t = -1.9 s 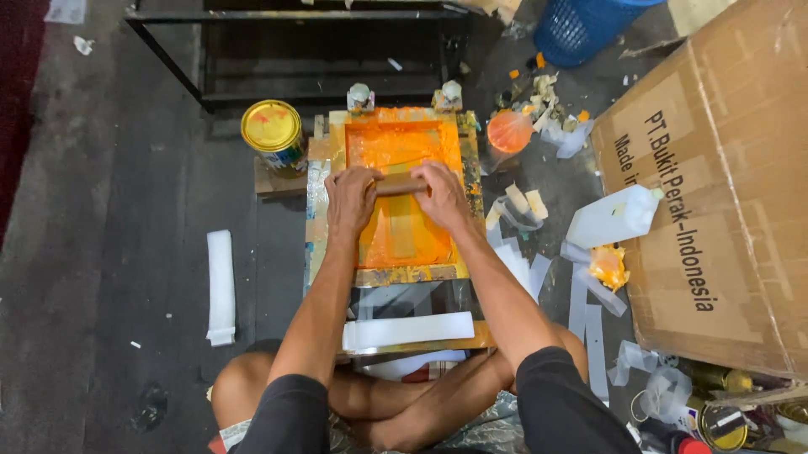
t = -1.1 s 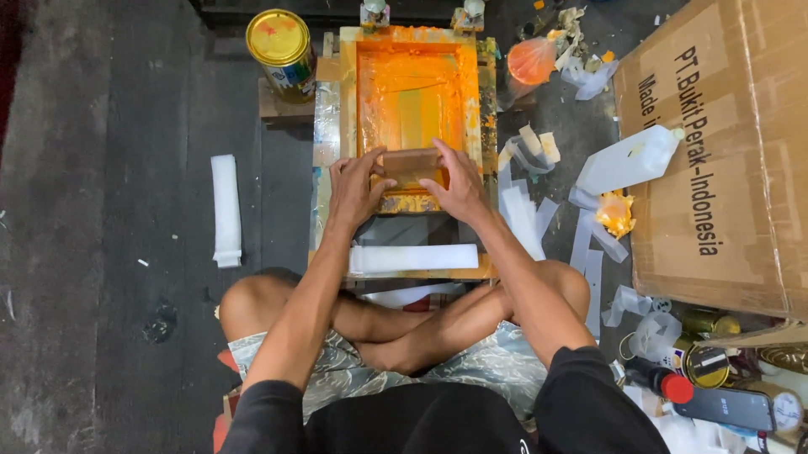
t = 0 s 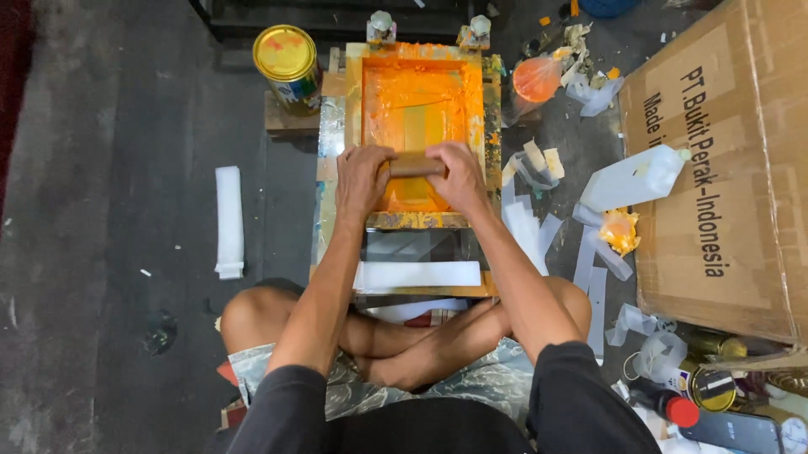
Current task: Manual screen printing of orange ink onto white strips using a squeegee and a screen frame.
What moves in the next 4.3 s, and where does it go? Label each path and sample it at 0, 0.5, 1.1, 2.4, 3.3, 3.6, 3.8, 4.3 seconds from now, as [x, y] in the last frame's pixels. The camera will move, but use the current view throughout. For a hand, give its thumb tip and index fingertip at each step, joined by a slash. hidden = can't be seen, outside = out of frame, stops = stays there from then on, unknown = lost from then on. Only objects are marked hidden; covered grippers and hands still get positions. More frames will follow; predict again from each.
wooden squeegee: [415, 165] [418, 186] [414, 127] [410, 156] [408, 146] [413, 178] [411, 181] [409, 119]
left hand: [387, 171]/[395, 157] [400, 200]/[391, 168] [394, 132]/[392, 110] [394, 175]/[382, 141] [383, 149]/[388, 133] [387, 183]/[389, 163] [395, 193]/[387, 168] [391, 139]/[380, 107]
right hand: [430, 167]/[426, 158] [428, 199]/[439, 161] [430, 132]/[433, 102] [419, 173]/[434, 132] [425, 153]/[425, 137] [426, 185]/[429, 168] [422, 192]/[431, 165] [423, 133]/[435, 94]

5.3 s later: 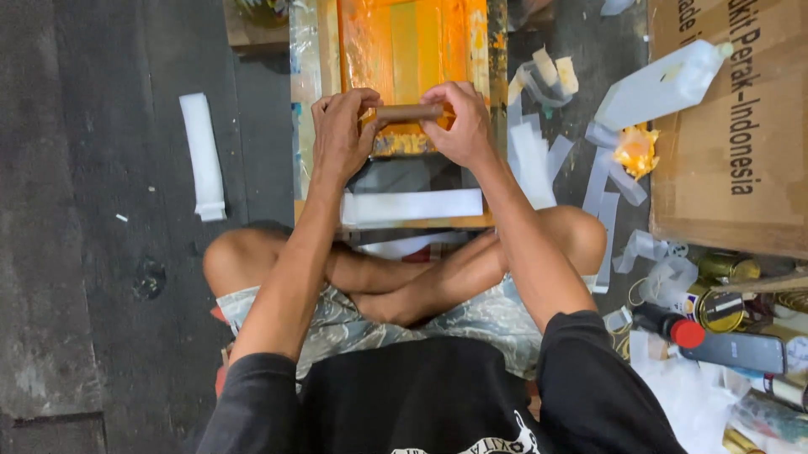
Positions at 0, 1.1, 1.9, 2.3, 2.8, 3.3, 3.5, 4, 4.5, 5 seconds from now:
wooden squeegee: [407, 112] [407, 42] [404, 109] [401, 43] [404, 35] [408, 116] [404, 120] [398, 44] [400, 43] [401, 110]
left hand: [381, 122]/[378, 98] [375, 48]/[381, 29] [385, 127]/[375, 99] [380, 65]/[366, 25] [371, 42]/[376, 18] [378, 123]/[382, 98] [386, 134]/[378, 107] [384, 71]/[367, 38] [368, 52]/[374, 31] [371, 119]/[377, 94]
right hand: [427, 120]/[426, 100] [421, 53]/[413, 33] [411, 130]/[421, 92] [407, 67]/[429, 11] [415, 44]/[415, 26] [423, 119]/[417, 108] [418, 132]/[420, 107] [419, 71]/[429, 13] [421, 54]/[414, 34] [424, 116]/[414, 100]

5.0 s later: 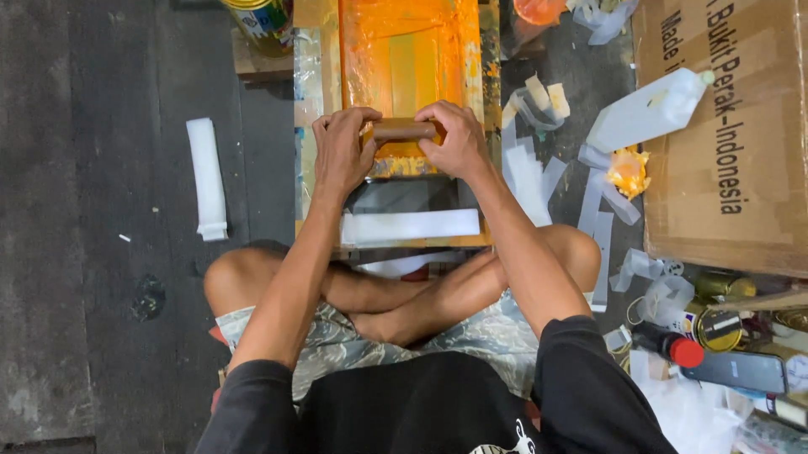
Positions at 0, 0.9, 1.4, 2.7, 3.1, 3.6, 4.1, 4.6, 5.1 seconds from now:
wooden squeegee: [403, 130] [401, 43] [399, 92] [396, 50] [402, 106] [402, 119] [396, 40] [402, 85] [403, 133]
left hand: [373, 138]/[379, 115] [380, 66]/[369, 45] [371, 100]/[372, 79] [381, 74]/[371, 55] [373, 117]/[377, 96] [381, 137]/[373, 105] [374, 69]/[360, 23] [369, 95]/[381, 78] [377, 146]/[376, 120]
right hand: [425, 135]/[415, 121] [422, 65]/[424, 34] [421, 103]/[421, 84] [413, 71]/[420, 34] [419, 113]/[417, 100] [418, 137]/[425, 91] [414, 71]/[422, 16] [425, 94]/[414, 80] [419, 145]/[424, 114]

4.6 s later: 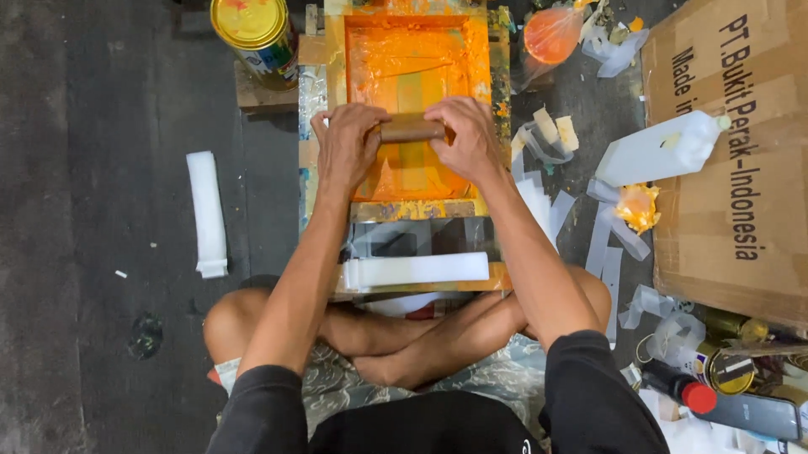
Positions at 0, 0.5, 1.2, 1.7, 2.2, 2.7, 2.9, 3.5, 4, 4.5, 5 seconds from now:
wooden squeegee: [412, 129] [413, 177] [397, 90] [404, 148] [427, 151] [479, 142] [482, 147] [464, 144] stops
wooden screen frame with orange ink: [409, 111] [409, 111] [409, 111] [409, 111] [409, 111] [409, 111] [413, 110] [418, 111] [418, 95] [414, 108] [409, 115]
translucent white strip: hidden hidden hidden hidden hidden hidden hidden [418, 200] [415, 174] [436, 238] [449, 206]
left hand: [376, 134]/[389, 118] [385, 189]/[384, 163] [372, 93]/[370, 77] [376, 154]/[379, 135] [394, 178]/[371, 146] [385, 171]/[356, 139] [383, 191]/[333, 144] [364, 189]/[313, 142] [353, 138]/[283, 96] [359, 169]/[295, 114] [362, 208]/[317, 159]
right hand: [435, 133]/[424, 120] [430, 189]/[435, 158] [416, 94]/[420, 59] [430, 144]/[418, 138] [432, 168]/[444, 160] [472, 163]/[494, 152] [482, 175]/[504, 160] [431, 233]/[431, 227] [412, 221]/[420, 209] [473, 225]/[462, 223] [507, 199]/[494, 205]

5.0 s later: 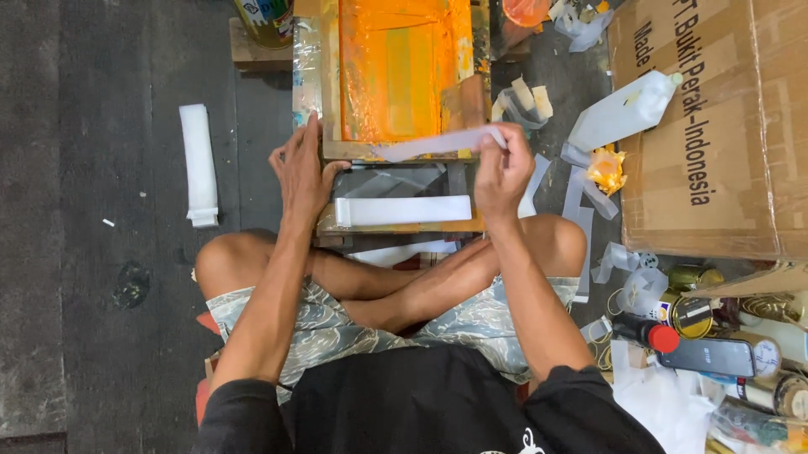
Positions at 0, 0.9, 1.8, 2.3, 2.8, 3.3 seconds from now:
wooden screen frame with orange ink: [400, 68] [324, 70] stops
translucent white strip: [436, 144] [155, 161] [195, 160] stops
left hand: [352, 165]/[312, 111] [166, 198]/[181, 194] [186, 195]/[182, 190] [286, 186]/[285, 173] [351, 203]/[347, 196] [356, 199]/[350, 191]
right hand: [488, 137]/[476, 143] [183, 190]/[195, 165] [214, 168]/[218, 161] [342, 173]/[335, 166] [397, 201]/[404, 186] [395, 201]/[402, 187]

